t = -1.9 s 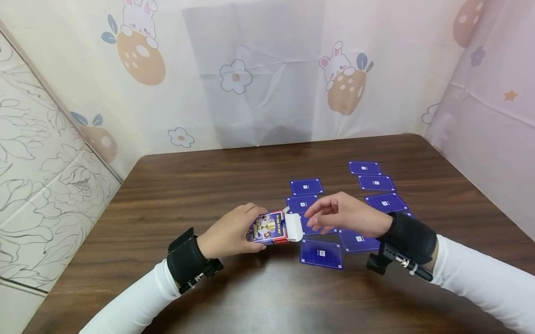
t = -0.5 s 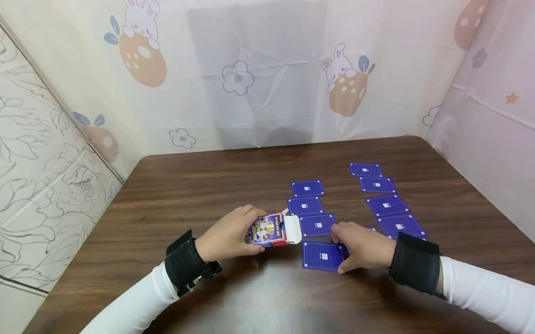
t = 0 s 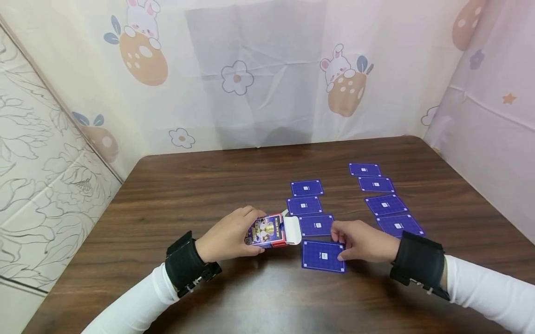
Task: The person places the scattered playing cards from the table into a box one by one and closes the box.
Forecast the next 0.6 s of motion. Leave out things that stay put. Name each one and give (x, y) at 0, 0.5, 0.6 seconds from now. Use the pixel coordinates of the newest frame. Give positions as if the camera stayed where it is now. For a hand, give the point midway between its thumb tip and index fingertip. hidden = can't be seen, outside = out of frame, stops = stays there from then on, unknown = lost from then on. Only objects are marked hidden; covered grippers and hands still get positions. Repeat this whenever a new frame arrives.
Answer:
blue playing card: (324, 256) (317, 246) (317, 243)
right hand: (345, 251) (344, 240) (344, 236)

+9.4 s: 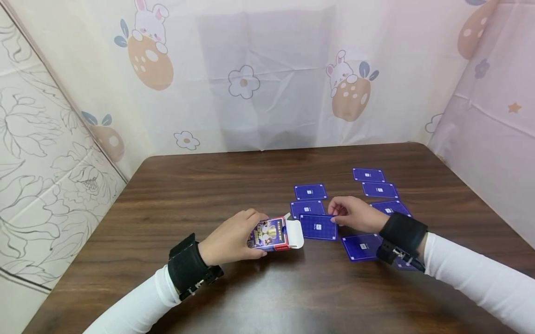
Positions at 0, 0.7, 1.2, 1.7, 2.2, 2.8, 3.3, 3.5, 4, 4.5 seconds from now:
blue playing card: (318, 227) (317, 208) (313, 213) (308, 222) (305, 230) (301, 235) (297, 234) (298, 235) (298, 236) hidden
right hand: (341, 218) (343, 199) (339, 202) (333, 211) (328, 218) (323, 222) (316, 221) (314, 223) (309, 223) unknown

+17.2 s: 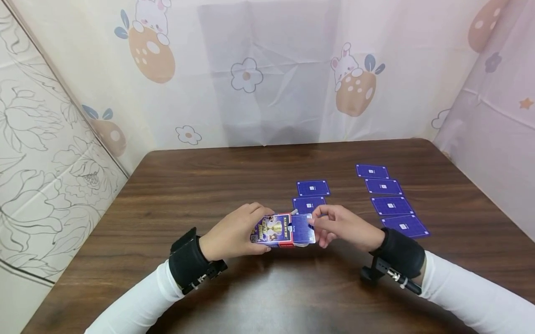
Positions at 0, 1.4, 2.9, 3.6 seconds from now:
right hand: (320, 225) (363, 230) (421, 229) (422, 229)

